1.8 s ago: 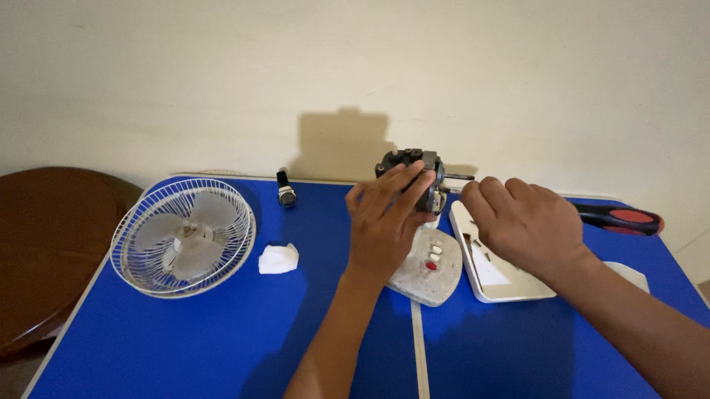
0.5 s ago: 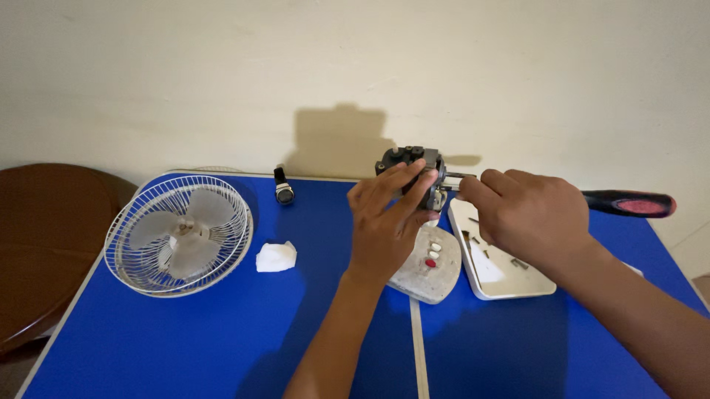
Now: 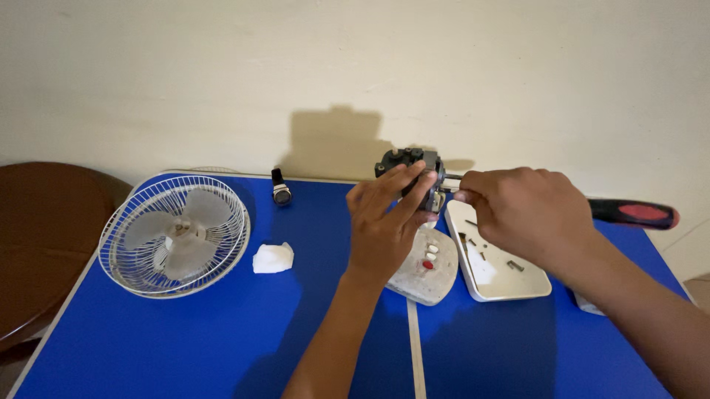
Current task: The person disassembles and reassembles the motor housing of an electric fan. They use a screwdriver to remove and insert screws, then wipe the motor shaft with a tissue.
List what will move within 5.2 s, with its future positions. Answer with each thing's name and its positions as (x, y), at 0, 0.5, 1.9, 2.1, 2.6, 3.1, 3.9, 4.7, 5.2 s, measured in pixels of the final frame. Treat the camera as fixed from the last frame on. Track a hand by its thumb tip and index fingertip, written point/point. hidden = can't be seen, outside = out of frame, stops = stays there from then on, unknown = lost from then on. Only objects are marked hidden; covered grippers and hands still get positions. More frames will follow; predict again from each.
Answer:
red and black screwdriver: (599, 209) (592, 209) (587, 201) (592, 202) (590, 203) (593, 205) (589, 203) (589, 209) (588, 221)
right hand: (467, 195)/(472, 195) (493, 205)/(479, 198) (475, 200)/(471, 192) (468, 199)/(481, 199) (487, 203)/(473, 186) (475, 203)/(472, 198) (474, 201)/(474, 203) (476, 199)/(468, 195) (465, 205)/(475, 196)

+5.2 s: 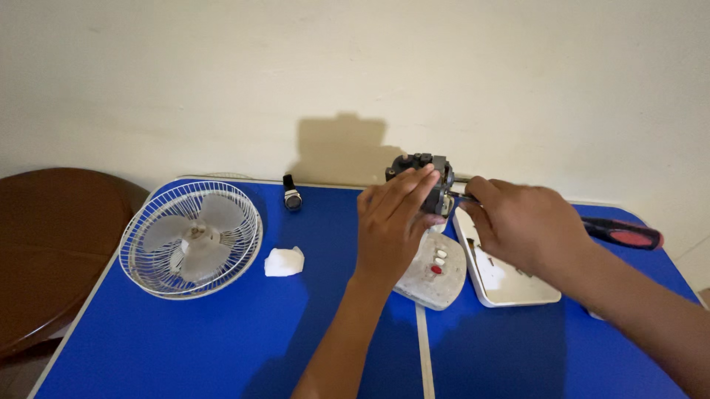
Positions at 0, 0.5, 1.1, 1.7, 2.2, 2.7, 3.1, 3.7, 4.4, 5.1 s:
red and black screwdriver: (592, 226) (594, 212) (610, 208) (599, 212) (605, 218) (609, 220) (608, 222) (595, 221) (617, 216) (589, 218)
right hand: (470, 209)/(481, 200) (497, 206)/(484, 189) (485, 203)/(486, 203) (497, 210)/(483, 200) (479, 203)/(483, 207) (482, 203)/(479, 203) (476, 215)/(488, 197) (493, 213)/(478, 205) (471, 200)/(485, 218) (495, 214)/(478, 203)

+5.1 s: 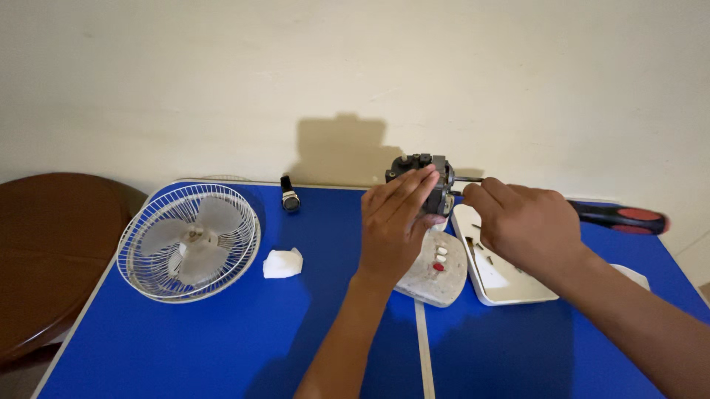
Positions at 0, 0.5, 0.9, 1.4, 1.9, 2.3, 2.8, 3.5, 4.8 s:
red and black screwdriver: (586, 212) (623, 209) (622, 212) (567, 257) (528, 266) (529, 280) (502, 268) stops
white tissue: (282, 263) (282, 263) (282, 263) (282, 263) (282, 263) (282, 263) (279, 259) (293, 251) (502, 180)
left hand: (444, 217)/(436, 174) (445, 217)/(438, 176) (444, 215)/(438, 173) (435, 219)/(427, 190) (418, 235)/(408, 212) (417, 241)/(410, 217) (303, 284)/(302, 264) (286, 272)/(284, 262) (455, 209)/(436, 162)
right hand: (492, 210)/(475, 199) (468, 198)/(474, 206) (470, 193)/(477, 209) (477, 224)/(469, 214) (465, 252)/(461, 239) (468, 252)/(464, 242) (354, 283)/(345, 275) (333, 275)/(323, 263) (508, 186)/(516, 175)

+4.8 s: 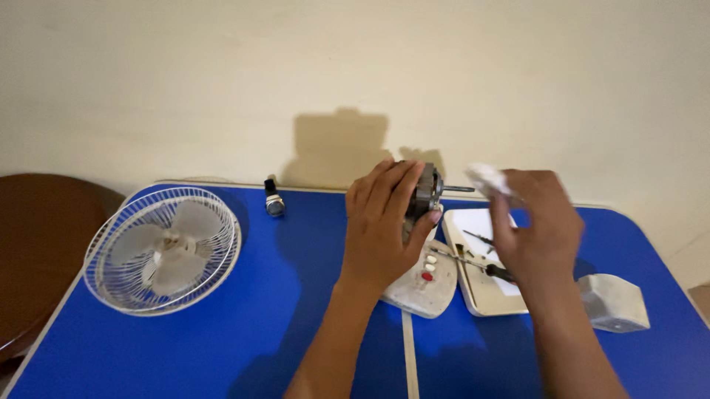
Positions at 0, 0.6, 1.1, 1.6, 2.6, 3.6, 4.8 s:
white tissue: (488, 181) (462, 190) (456, 192) (439, 190) (494, 205) (476, 202) (456, 204)
left hand: (439, 211)/(420, 162) (440, 212)/(421, 166) (434, 215)/(417, 171) (435, 215)/(416, 172) (437, 217)/(425, 175) stops
right hand: (493, 187)/(501, 177) (460, 198)/(458, 192) (455, 196)/(455, 193) (454, 201)/(449, 189) (503, 199)/(488, 197) (498, 180)/(479, 186) (450, 192)/(451, 198)

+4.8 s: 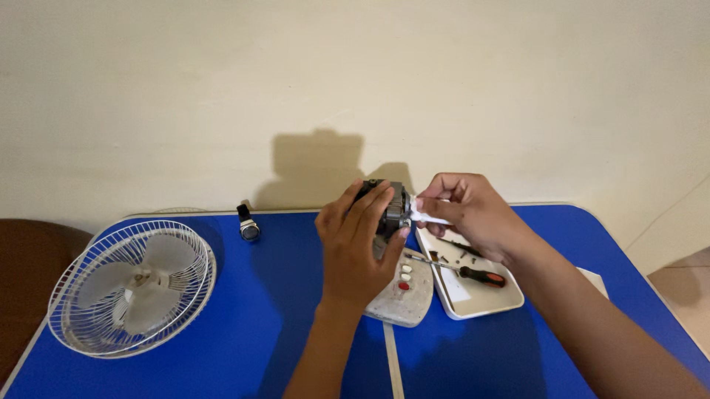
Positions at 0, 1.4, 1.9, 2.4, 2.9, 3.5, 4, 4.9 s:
white tissue: (425, 213) (441, 207) (406, 219) (419, 229) (410, 230) (445, 239) (458, 251) (465, 251)
left hand: (405, 229)/(389, 190) (406, 227)/(390, 188) (396, 221)/(376, 183) (397, 217)/(374, 181) (397, 217)/(374, 182) (394, 221)/(372, 184) (435, 264)/(440, 247) (434, 267)/(436, 251)
right hand: (416, 202)/(418, 208) (449, 208)/(441, 197) (425, 229)/(414, 214) (425, 249)/(407, 230) (426, 238)/(415, 225) (456, 241)/(442, 228) (469, 247)/(462, 242) (470, 258)/(467, 251)

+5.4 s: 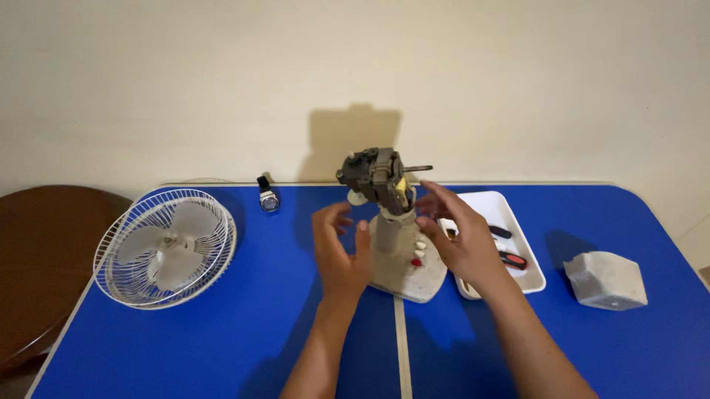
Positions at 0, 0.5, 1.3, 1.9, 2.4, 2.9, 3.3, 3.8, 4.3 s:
red and black screwdriver: (501, 256) (501, 256) (501, 256) (501, 256) (501, 256) (501, 256) (501, 256) (472, 252) (445, 264)
fan body with exposed motor: (392, 209) (390, 217) (403, 224) (386, 216) (403, 221) (410, 224) (407, 226) (402, 217) (399, 215)
left hand: (363, 222)/(346, 205) (359, 198)/(340, 174) (388, 199)/(384, 169) (354, 199)/(342, 174) (385, 200)/(379, 169) (399, 229)/(362, 186) (392, 232)/(381, 207) (399, 232)/(367, 191) (387, 232)/(366, 197)
right hand: (417, 221)/(422, 183) (422, 187)/(422, 175) (457, 211)/(456, 203) (423, 186)/(417, 179) (455, 205)/(451, 197) (464, 225)/(459, 196) (477, 250)/(472, 229) (476, 261)/(473, 246) (433, 255)/(437, 250)

